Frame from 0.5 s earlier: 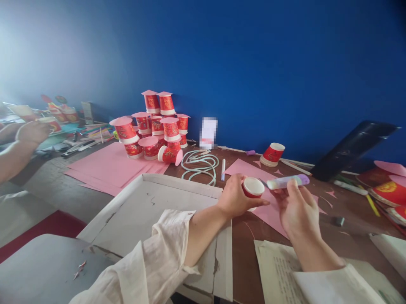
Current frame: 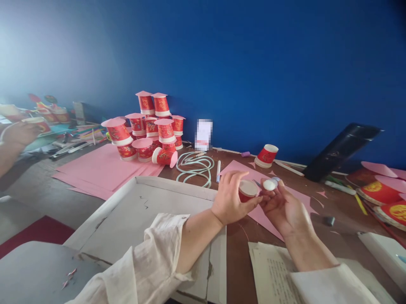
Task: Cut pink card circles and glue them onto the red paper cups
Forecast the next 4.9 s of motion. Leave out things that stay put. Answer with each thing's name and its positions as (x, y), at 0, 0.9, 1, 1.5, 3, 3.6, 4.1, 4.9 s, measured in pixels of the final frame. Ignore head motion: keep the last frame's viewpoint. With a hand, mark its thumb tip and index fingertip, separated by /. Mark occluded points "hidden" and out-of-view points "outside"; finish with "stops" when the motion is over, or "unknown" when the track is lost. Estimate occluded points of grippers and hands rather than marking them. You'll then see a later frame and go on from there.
red paper cup: (249, 193) (242, 198) stops
purple glue stick: (271, 184) (261, 187) (260, 187) (260, 189) (258, 184) stops
left hand: (264, 199)/(250, 174) (260, 195)/(255, 185) (259, 195)/(255, 186) (260, 195)/(255, 187) (252, 186)/(243, 184) (251, 184)/(243, 182) stops
right hand: (276, 181)/(271, 178) (279, 184)/(272, 177) (278, 184)/(271, 178) (277, 185)/(271, 186) (275, 193)/(270, 178) (277, 189)/(267, 192) (269, 191)/(266, 194) (269, 191)/(265, 192)

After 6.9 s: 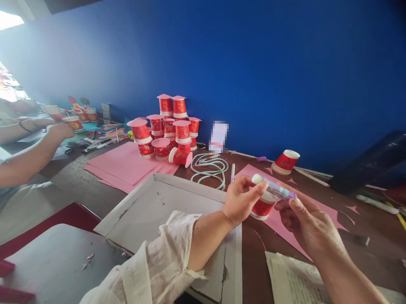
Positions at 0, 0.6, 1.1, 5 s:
red paper cup: (263, 206) (263, 206) (269, 198) (267, 199)
purple glue stick: (273, 187) (325, 191) hidden hidden
left hand: (268, 182)/(259, 187) (285, 213)/(251, 170) (278, 214)/(265, 190) (273, 209)/(259, 193)
right hand: (288, 198)/(278, 195) (325, 194)/(326, 192) unknown

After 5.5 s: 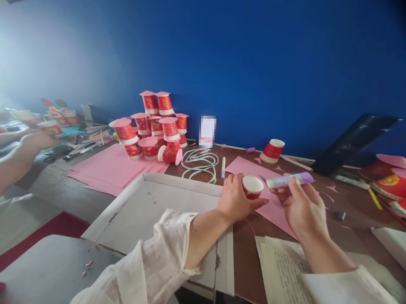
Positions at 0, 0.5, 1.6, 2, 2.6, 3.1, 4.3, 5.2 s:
red paper cup: (252, 188) (253, 189) (253, 188) (253, 188) (256, 181) stops
purple glue stick: hidden (285, 182) (285, 182) (286, 182) (277, 188) (281, 208) (276, 201) (276, 201)
left hand: (267, 201)/(246, 177) (260, 198)/(251, 177) (263, 198)/(250, 181) (264, 197)/(249, 180) (274, 200)/(272, 180) (287, 218)/(285, 203) (272, 204)/(276, 191) (274, 205)/(276, 190)

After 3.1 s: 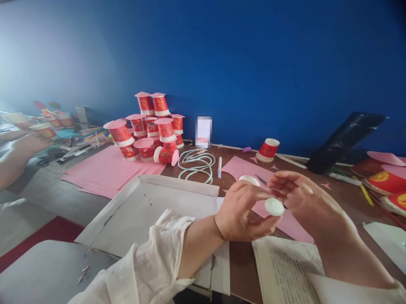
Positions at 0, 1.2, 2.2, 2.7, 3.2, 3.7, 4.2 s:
purple glue stick: (273, 205) (269, 199) (269, 199) (268, 198) (268, 200) (267, 202) (238, 171)
left hand: (278, 215)/(277, 201) (265, 202)/(269, 189) (267, 203)/(269, 188) (267, 203)/(268, 188) (270, 207)/(270, 186) (271, 208)/(271, 188) (246, 179)/(238, 174)
right hand: (303, 182)/(280, 174) (278, 197)/(273, 193) (275, 195)/(274, 195) (281, 194)/(272, 192) (276, 197)/(273, 195) (274, 199)/(272, 197) (287, 180)/(280, 178)

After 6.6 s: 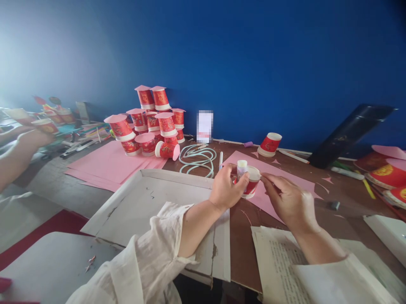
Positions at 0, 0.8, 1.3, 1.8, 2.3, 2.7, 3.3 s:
purple glue stick: (242, 169) (242, 170) (251, 175) (278, 169) (288, 169) (288, 176) (278, 177)
left hand: (248, 174)/(241, 171) (249, 175)/(241, 172) (261, 175)/(251, 172) (264, 183)/(245, 162) (257, 190)/(241, 162) (255, 189)/(241, 173) (255, 188)/(241, 175)
right hand: (264, 181)/(261, 173) (273, 181)/(278, 171) (257, 191)/(259, 171) (282, 176)/(280, 170) (304, 166)/(295, 171) (292, 174)/(289, 177) (277, 174)/(280, 181)

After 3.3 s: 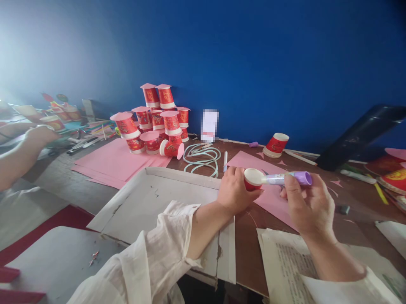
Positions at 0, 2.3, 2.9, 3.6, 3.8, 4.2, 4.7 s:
purple glue stick: (287, 179) (293, 179) (291, 182) (290, 181) (287, 184) (299, 182) (303, 180)
left hand: (261, 189)/(247, 175) (267, 197)/(246, 178) (268, 196)/(246, 178) (269, 198)/(245, 177) (268, 195)/(245, 177) (269, 198)/(245, 174) (263, 197)/(249, 178)
right hand: (286, 176)/(288, 183) (299, 173)/(290, 187) (291, 174)/(292, 187) (293, 177)/(292, 187) (281, 180)/(289, 185) (301, 174)/(299, 185) (309, 175)/(301, 184)

